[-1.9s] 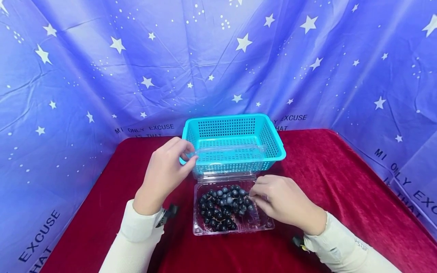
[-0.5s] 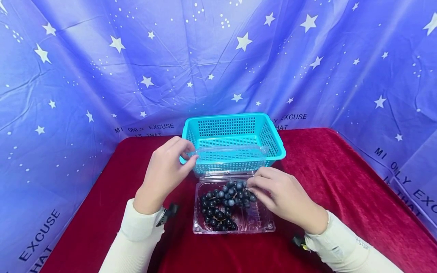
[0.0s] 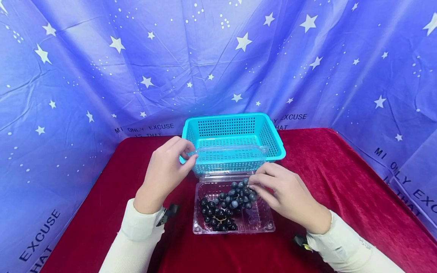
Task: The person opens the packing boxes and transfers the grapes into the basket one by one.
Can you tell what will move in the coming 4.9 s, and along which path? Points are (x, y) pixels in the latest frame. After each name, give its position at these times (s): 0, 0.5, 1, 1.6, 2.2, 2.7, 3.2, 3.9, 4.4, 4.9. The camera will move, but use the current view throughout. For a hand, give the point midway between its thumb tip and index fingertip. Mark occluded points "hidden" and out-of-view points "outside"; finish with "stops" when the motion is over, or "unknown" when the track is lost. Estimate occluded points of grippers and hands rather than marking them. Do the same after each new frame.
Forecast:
large bunch of blue-black grapes: (238, 196) (240, 195) (241, 194) (244, 191) (249, 189) (256, 184) (263, 177) (271, 170) (278, 163) (282, 157)
right hand: (256, 187) (257, 183) (258, 182) (258, 180) (264, 174) (271, 169) (278, 163) (291, 154) (300, 146) (305, 139)

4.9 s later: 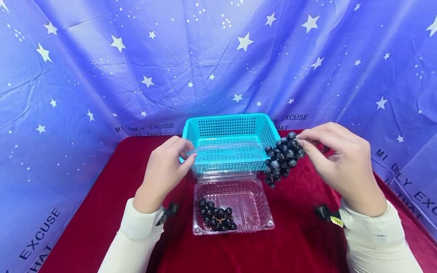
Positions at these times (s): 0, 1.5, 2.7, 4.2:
large bunch of blue-black grapes: (283, 158) (280, 132) (271, 128) (260, 137)
right hand: (306, 140) (300, 110) (286, 105) (271, 122)

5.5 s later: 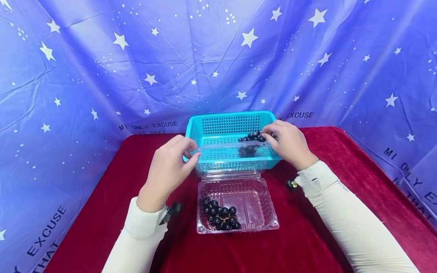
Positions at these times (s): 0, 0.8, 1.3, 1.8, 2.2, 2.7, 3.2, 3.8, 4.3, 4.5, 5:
right hand: (269, 135) (273, 144) (276, 146) (277, 148) (278, 148) (279, 150) (282, 155) (280, 166) (273, 176) (269, 182) (261, 197)

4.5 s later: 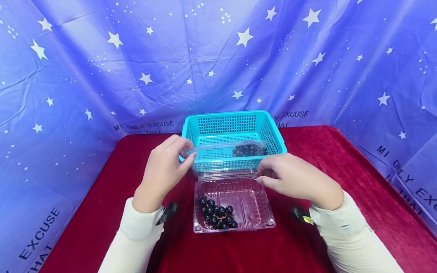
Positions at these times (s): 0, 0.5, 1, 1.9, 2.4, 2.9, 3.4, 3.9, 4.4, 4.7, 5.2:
right hand: (265, 181) (257, 195) (250, 212) (247, 223) (246, 224) (246, 225) (245, 226) (243, 223) (242, 217) stops

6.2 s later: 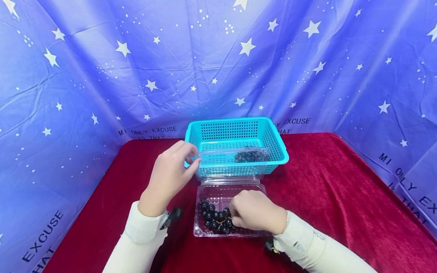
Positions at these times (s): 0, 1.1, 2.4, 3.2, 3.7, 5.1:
small bunch of glossy black grapes: (218, 218) (217, 212) (223, 210) (230, 207) (234, 205) (247, 193)
right hand: (243, 221) (244, 214) (246, 206) (247, 201) (250, 197) (264, 184)

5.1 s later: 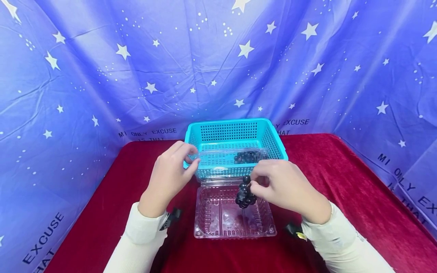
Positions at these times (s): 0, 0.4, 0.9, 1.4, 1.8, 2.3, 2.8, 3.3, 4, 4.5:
small bunch of glossy black grapes: (246, 193) (251, 189) (258, 183) (267, 178) (274, 174) (280, 167) (282, 160) (281, 151) (278, 144) (272, 148)
right hand: (262, 185) (267, 180) (276, 173) (284, 168) (292, 163) (299, 155) (301, 147) (300, 138) (296, 133) (286, 138)

